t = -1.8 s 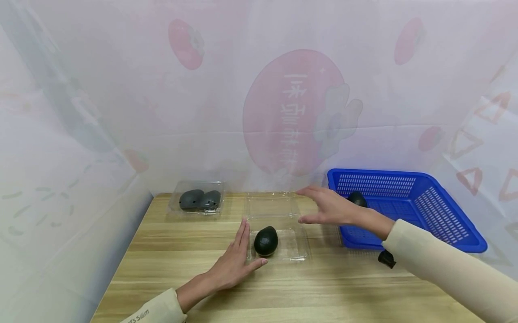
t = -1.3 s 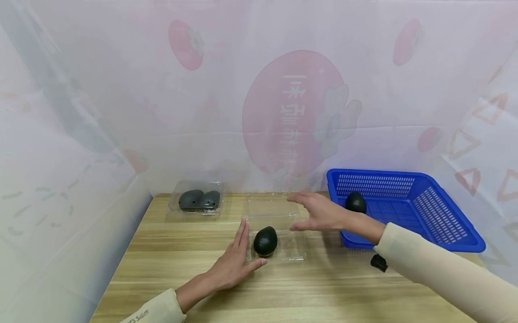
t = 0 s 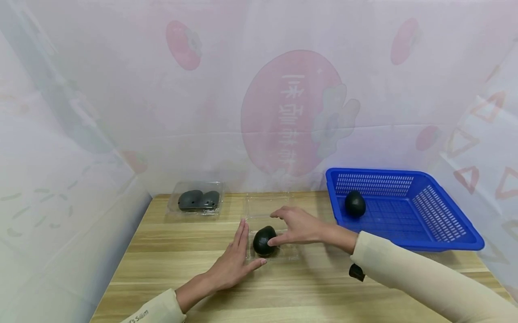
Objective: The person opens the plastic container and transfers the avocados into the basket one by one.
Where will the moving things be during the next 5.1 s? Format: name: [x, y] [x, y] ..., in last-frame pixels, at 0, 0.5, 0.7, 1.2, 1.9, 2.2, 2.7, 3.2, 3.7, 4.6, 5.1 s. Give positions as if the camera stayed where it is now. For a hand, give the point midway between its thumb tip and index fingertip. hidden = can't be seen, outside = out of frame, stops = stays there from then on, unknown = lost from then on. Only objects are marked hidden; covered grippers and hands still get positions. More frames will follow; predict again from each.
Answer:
dark green avocado: [265, 241] [265, 241] [265, 241] [265, 241] [267, 241] [273, 240] [273, 241] [273, 242] [274, 242] [274, 240] [278, 238]
right hand: [263, 228] [259, 232] [257, 234] [254, 235] [257, 239] [262, 240] [261, 241] [260, 243] [260, 243] [260, 240] [263, 238]

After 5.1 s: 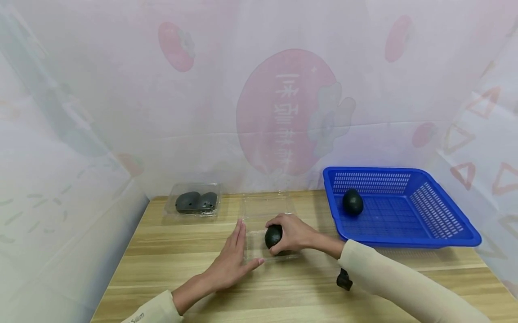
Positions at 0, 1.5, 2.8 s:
dark green avocado: [276, 238] [284, 226] [309, 208]
right hand: [261, 239] [270, 227] [291, 209]

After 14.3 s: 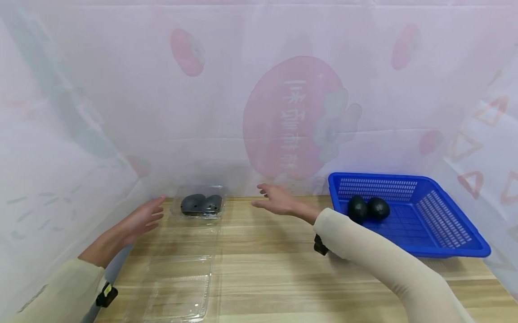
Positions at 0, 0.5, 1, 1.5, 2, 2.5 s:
left hand: [158, 197] [161, 197] [164, 198] [167, 199] stops
right hand: [248, 193] [236, 196] [224, 196] [219, 197] stops

